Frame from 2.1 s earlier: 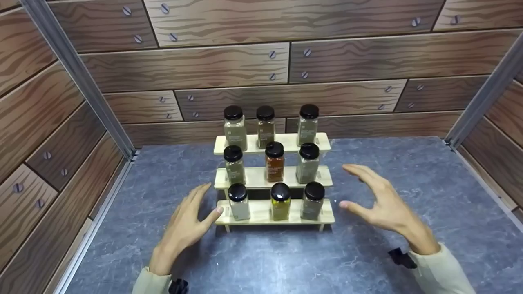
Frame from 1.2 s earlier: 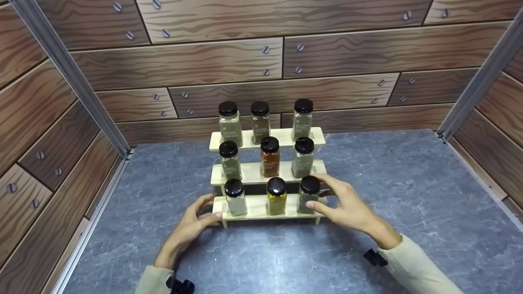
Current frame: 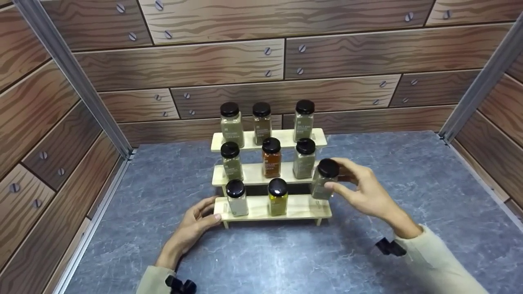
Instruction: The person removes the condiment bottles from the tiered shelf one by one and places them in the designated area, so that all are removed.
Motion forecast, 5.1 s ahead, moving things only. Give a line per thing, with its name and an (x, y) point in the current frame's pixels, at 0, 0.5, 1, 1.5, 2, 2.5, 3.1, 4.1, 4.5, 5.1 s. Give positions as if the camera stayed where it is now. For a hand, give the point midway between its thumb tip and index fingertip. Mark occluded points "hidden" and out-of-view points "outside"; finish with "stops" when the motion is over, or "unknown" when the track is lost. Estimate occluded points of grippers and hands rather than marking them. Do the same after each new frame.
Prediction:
dark gray spice bottle with black cap: (324, 179) (338, 164) (343, 157) (344, 152) (341, 156) (339, 163) (340, 166) stops
right hand: (331, 179) (344, 164) (349, 156) (349, 152) (346, 156) (345, 162) (347, 165) (349, 158) (349, 154) (332, 169)

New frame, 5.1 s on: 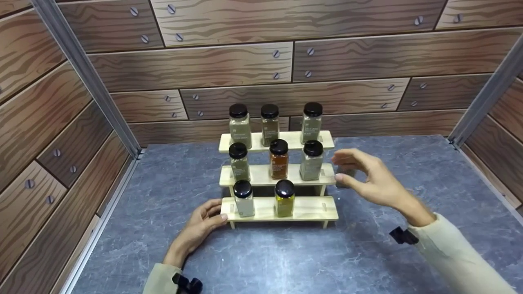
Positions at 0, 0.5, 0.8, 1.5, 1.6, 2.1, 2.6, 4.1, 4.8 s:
yellow spice bottle with black cap: (284, 198) (284, 198) (284, 198) (284, 198) (284, 198) (284, 199) (297, 197) (352, 174) (375, 159)
right hand: (339, 171) (320, 180) (311, 185) (294, 193) (293, 194) (290, 197) (301, 193) (358, 172) (381, 156)

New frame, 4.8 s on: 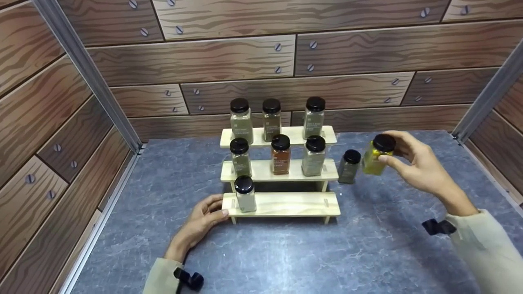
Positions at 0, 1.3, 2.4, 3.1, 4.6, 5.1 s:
yellow spice bottle with black cap: (378, 154) (373, 165) stops
right hand: (384, 152) (379, 161) (378, 163) (364, 154) (280, 178) (261, 188)

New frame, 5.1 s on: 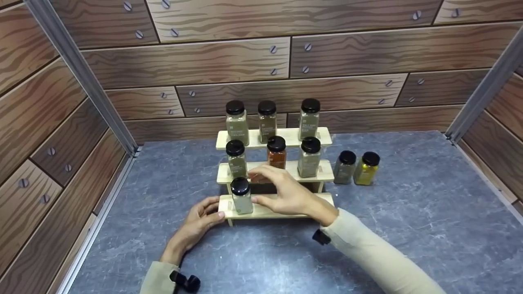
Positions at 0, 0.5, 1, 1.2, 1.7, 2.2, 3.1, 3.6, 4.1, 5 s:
white spice bottle with black cap: (241, 196) (241, 196) (243, 196) (247, 196) (266, 194) (283, 188) (322, 175) (344, 168) (367, 159) (393, 147)
right hand: (258, 189) (248, 193) (247, 195) (251, 194) (270, 193) (286, 187) (326, 175) (350, 168) (372, 158) (400, 146)

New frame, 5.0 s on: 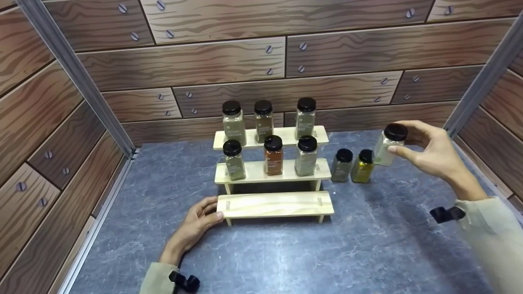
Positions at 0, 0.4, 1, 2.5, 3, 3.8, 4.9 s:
white spice bottle with black cap: (389, 145) (394, 143) (395, 148) (384, 167) stops
right hand: (395, 143) (400, 142) (400, 147) (390, 165) (389, 165) (365, 147) (317, 153)

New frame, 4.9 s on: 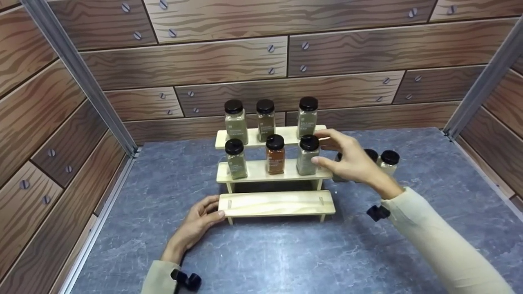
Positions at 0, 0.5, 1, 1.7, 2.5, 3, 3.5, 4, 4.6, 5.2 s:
gray-green spice bottle with black cap: (307, 155) (308, 155) (312, 156) (333, 158) (346, 161) (348, 171) (347, 180) stops
right hand: (319, 153) (314, 152) (318, 153) (339, 156) (353, 158) (355, 168) (352, 176) (353, 178) (351, 177) (349, 163)

